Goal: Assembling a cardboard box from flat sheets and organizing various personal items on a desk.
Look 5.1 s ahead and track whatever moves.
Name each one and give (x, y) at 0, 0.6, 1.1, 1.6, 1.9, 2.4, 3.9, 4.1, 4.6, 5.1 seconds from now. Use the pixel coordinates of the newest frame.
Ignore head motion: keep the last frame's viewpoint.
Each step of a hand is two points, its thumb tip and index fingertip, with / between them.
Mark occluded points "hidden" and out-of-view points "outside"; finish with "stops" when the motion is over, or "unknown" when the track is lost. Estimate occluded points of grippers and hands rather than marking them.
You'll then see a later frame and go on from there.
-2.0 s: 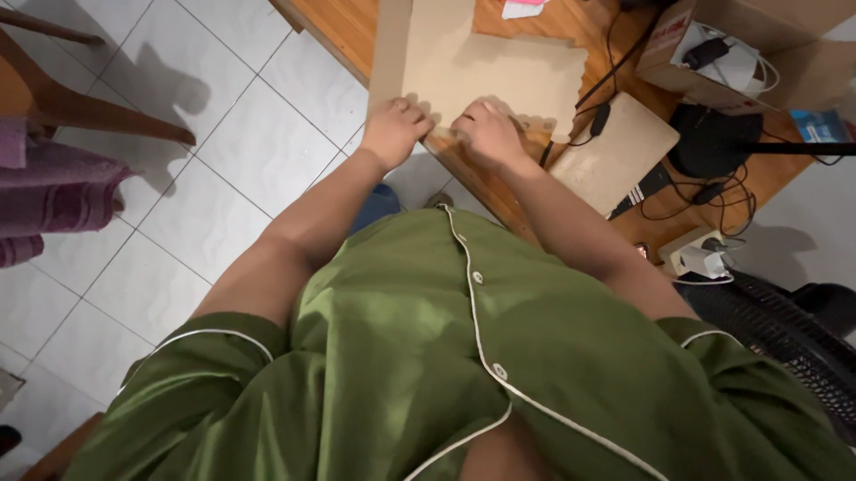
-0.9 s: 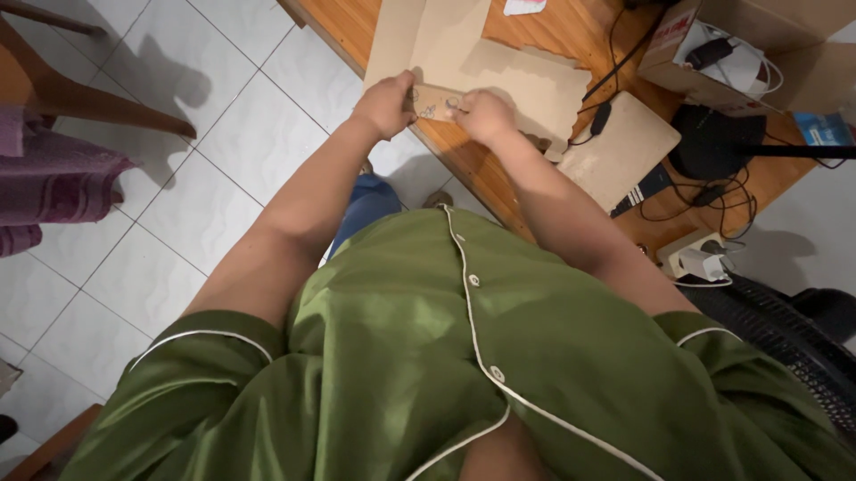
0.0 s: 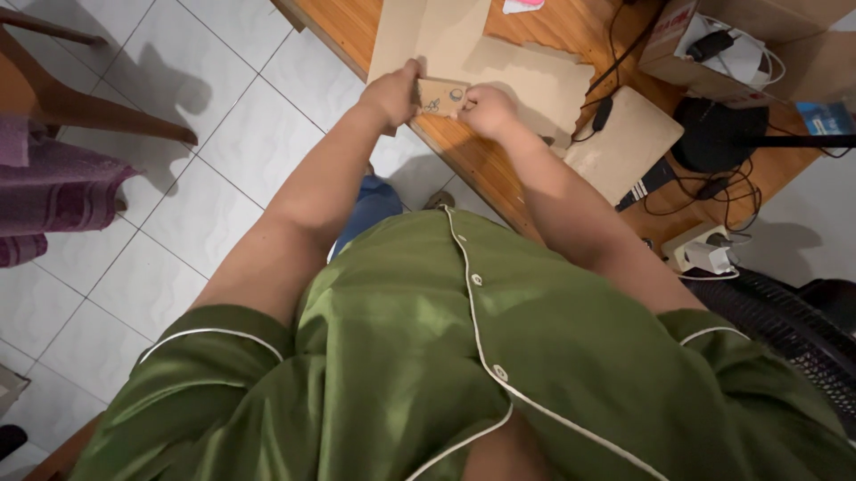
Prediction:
left hand: (417, 111)/(415, 76) (407, 138)/(424, 124) (407, 138)/(424, 124) (412, 117)/(412, 109) (416, 108)/(410, 102) (416, 116)/(418, 98) (393, 123)/(393, 83) stops
right hand: (452, 115)/(463, 108) (477, 128)/(481, 109) (470, 145)/(465, 100) (456, 116)/(466, 106) (458, 109)/(469, 99) (460, 112)/(472, 107) (442, 126)/(429, 113) (443, 122)/(429, 107) (444, 117)/(430, 104) (442, 113)/(431, 108)

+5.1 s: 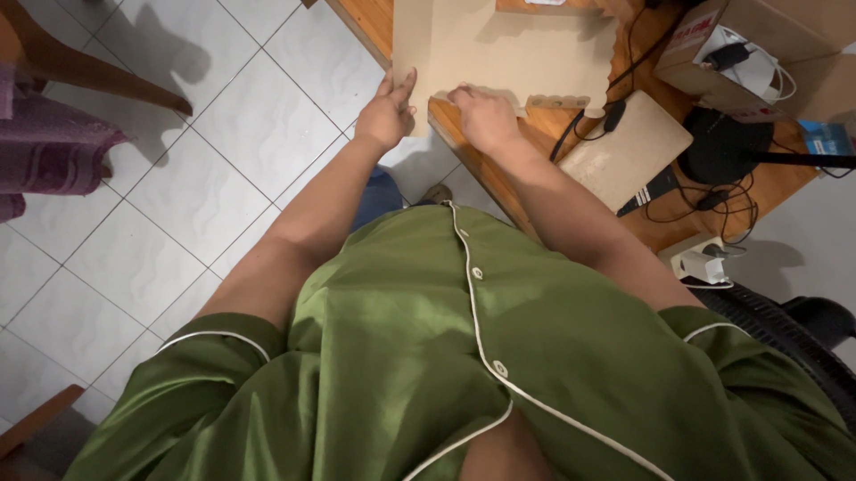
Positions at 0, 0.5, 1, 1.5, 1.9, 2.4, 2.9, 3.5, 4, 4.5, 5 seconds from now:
left hand: (413, 111)/(418, 68) (427, 113)/(438, 99) (439, 103)/(430, 96) (438, 100)/(429, 85) (429, 109)/(446, 86) (440, 144)/(449, 103) (437, 148)/(444, 100) (439, 88)/(460, 39) (433, 98)/(454, 45) (436, 105)/(444, 50) (434, 102)/(440, 20)
right hand: (464, 103)/(453, 97) (494, 119)/(491, 102) (486, 102)/(493, 96) (477, 105)/(498, 95) (476, 108)/(515, 66) (447, 157)/(459, 97) (468, 179)/(477, 106) (481, 34)/outside (470, 23)/outside (468, 63)/(460, 32) (439, 82)/(450, 12)

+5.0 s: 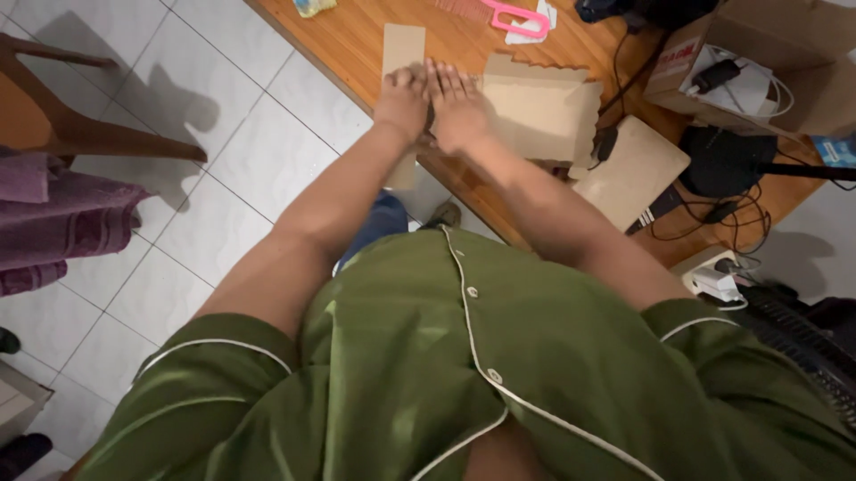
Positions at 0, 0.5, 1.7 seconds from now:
left hand: (429, 149)/(428, 72) (429, 143)/(431, 68) (395, 62)/(413, 16)
right hand: (432, 132)/(436, 66) (449, 122)/(459, 72) (445, 144)/(452, 78)

